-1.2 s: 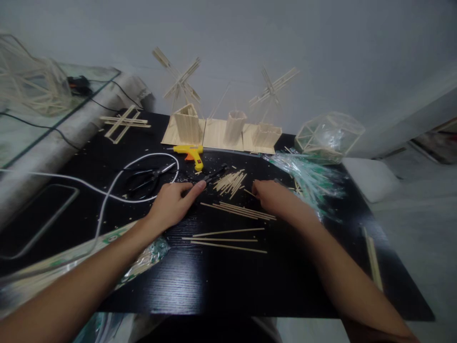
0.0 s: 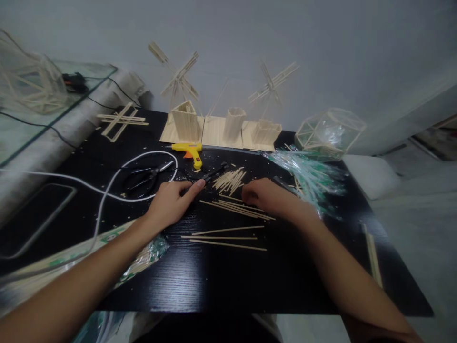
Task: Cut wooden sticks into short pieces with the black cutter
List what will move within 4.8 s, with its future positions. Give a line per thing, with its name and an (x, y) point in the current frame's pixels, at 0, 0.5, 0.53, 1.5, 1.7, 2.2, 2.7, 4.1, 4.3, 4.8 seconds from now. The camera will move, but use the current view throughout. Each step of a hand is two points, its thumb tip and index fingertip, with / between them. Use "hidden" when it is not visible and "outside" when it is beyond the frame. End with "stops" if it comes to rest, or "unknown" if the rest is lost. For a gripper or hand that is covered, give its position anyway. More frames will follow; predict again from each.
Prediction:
long wooden stick: (228, 230) (228, 230) (228, 230) (228, 230) (228, 230) (226, 228) (260, 175) (233, 179) stops
left hand: (204, 182)/(190, 203) (204, 182)/(191, 203) (204, 182)/(191, 204) (204, 182)/(190, 203) (204, 182)/(190, 203) (203, 181)/(190, 203) (200, 180)/(191, 202) (204, 191)/(201, 190) (204, 190)/(200, 191) (203, 191)/(199, 194)
right hand: (252, 198)/(245, 203) (246, 202)/(243, 207) (245, 203)/(243, 207) (266, 192)/(263, 193) (239, 220)/(234, 221) (232, 225)/(224, 228) (254, 189)/(245, 197) (225, 184)/(221, 189) (226, 185)/(222, 191) (223, 185)/(222, 186)

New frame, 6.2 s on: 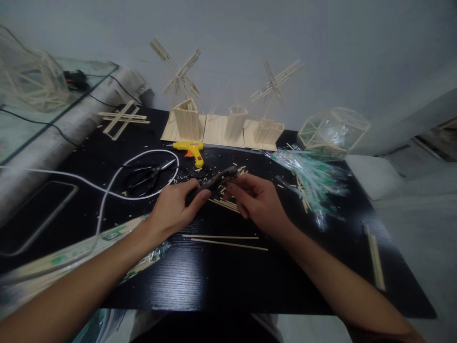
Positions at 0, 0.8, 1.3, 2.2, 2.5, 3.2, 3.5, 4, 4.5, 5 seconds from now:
long wooden stick: (236, 177) (232, 179) (233, 182) (232, 183) (233, 184) (231, 180) (247, 176) (251, 187) (250, 184) (245, 180)
left hand: (210, 190)/(200, 200) (208, 191)/(196, 201) (207, 193)/(200, 199) (206, 195)/(204, 196) (207, 195)/(205, 195) (207, 190)/(197, 205) (212, 192)/(194, 204) (213, 195)/(195, 198) (213, 194)/(192, 194) (207, 184)/(196, 192)
right hand: (226, 184)/(223, 187) (228, 184)/(225, 191) (227, 187)/(227, 199) (228, 187)/(224, 200) (227, 186)/(224, 199) (228, 184)/(221, 196) (235, 182)/(236, 191) (229, 193)/(225, 185) (236, 185)/(239, 188) (241, 174)/(232, 176)

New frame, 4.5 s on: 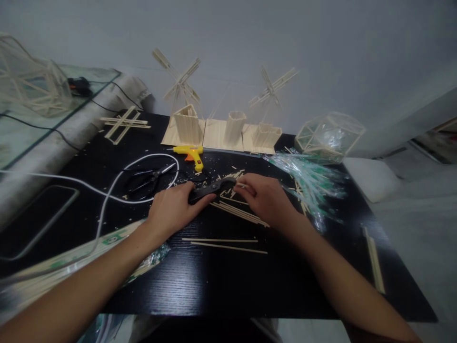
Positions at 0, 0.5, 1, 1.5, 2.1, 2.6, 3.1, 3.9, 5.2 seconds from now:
black cutter: (210, 189) (204, 180) (202, 177) (172, 161) (159, 156) (167, 161) (202, 168) (208, 169) (214, 177)
shorter wooden stick: hidden (247, 203) (247, 203) (247, 203) (248, 204) (239, 188) (225, 202) (225, 202) (229, 203)
long wooden stick: (248, 187) (244, 183) (254, 202) (230, 171) (215, 193) (216, 202) (220, 200) (222, 199) (225, 199)
left hand: (212, 197)/(192, 198) (207, 187)/(195, 195) (204, 185)/(196, 200) (196, 176)/(189, 188) (189, 174)/(184, 181) (196, 178)/(188, 182) (214, 186)/(208, 181) (225, 193)/(219, 189) (226, 196)/(220, 191)
right hand: (236, 188)/(238, 191) (240, 178)/(231, 179) (246, 173)/(241, 167) (254, 162)/(263, 167) (255, 201)/(249, 201) (242, 198)/(237, 198) (220, 211)/(216, 210) (220, 215)/(220, 218) (220, 209)/(219, 212)

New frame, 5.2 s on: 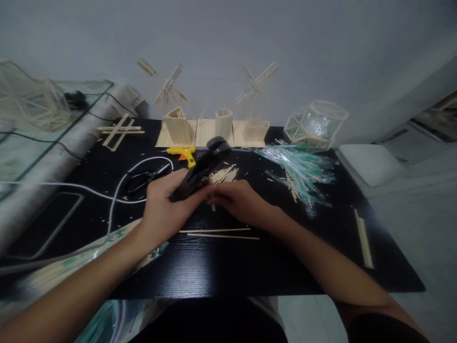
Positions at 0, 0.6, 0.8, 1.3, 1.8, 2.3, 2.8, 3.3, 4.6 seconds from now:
black cutter: (199, 171) (189, 171) (186, 179) (192, 186) (192, 187) (184, 173) (193, 180) (202, 197) (196, 185)
shorter wooden stick: (213, 193) (213, 193) (213, 194) (212, 194) (213, 194) (219, 185) (253, 188) hidden (251, 193)
long wooden stick: (212, 191) (212, 190) (212, 191) (211, 191) (211, 191) (213, 184) (226, 200) (225, 220) (245, 207)
left hand: (211, 188)/(205, 183) (188, 186)/(186, 179) (181, 192)/(177, 176) (182, 198)/(177, 182) (165, 200)/(168, 194) (164, 186)/(169, 174) (198, 186)/(186, 195) (200, 204)/(196, 205) (195, 187)/(183, 204)
right hand: (209, 201)/(209, 204) (209, 201)/(210, 202) (208, 201)/(210, 203) (208, 201)/(207, 201) (207, 201)/(207, 202) (218, 196)/(217, 195) (249, 189)/(246, 186) (215, 179)/(213, 188) (230, 174)/(231, 174)

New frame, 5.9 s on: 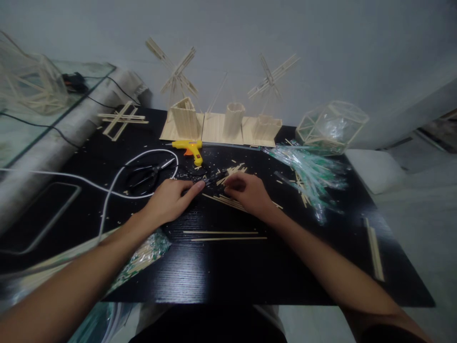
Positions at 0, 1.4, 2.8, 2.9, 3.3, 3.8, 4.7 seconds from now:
black cutter: (204, 182) (204, 183) (195, 166) (194, 162) (190, 170) (185, 163) (202, 178)
long wooden stick: (236, 197) (239, 202) (248, 205) (248, 205) (248, 205) (248, 205) hidden
long wooden stick: (221, 232) (221, 232) (218, 226) (222, 209) (230, 188) (227, 175) (234, 175)
left hand: (203, 184)/(190, 202) (204, 184)/(189, 203) (194, 176)/(191, 187) (191, 174)/(192, 181) (197, 180)/(193, 184) (197, 177)/(192, 181) (204, 186)/(199, 182)
right hand: (226, 191)/(225, 187) (239, 206)/(237, 203) (229, 224)/(220, 228) (232, 214)/(220, 215) (234, 189)/(228, 192) (247, 177)/(247, 178) (229, 177)/(223, 179)

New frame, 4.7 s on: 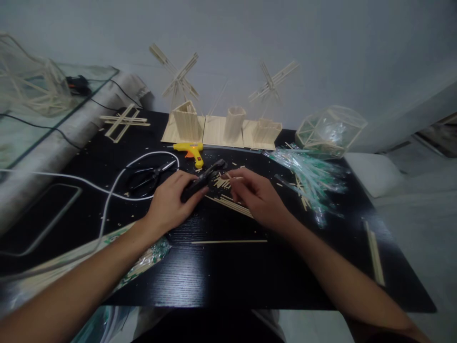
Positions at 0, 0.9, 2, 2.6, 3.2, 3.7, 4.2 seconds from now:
black cutter: (203, 180) (208, 187) (210, 187) (208, 188) (213, 181) (211, 184) (211, 186)
left hand: (205, 188)/(200, 184) (210, 195)/(203, 193) (201, 196)/(197, 199) (209, 196)/(198, 198) (207, 191)/(206, 188) (205, 193)/(202, 197) (202, 197)/(202, 195)
right hand: (230, 180)/(224, 182) (227, 184)/(233, 201) (224, 183)/(225, 198) (222, 185)/(225, 194) (228, 180)/(231, 187) (227, 182)/(231, 195) (229, 186)/(233, 197)

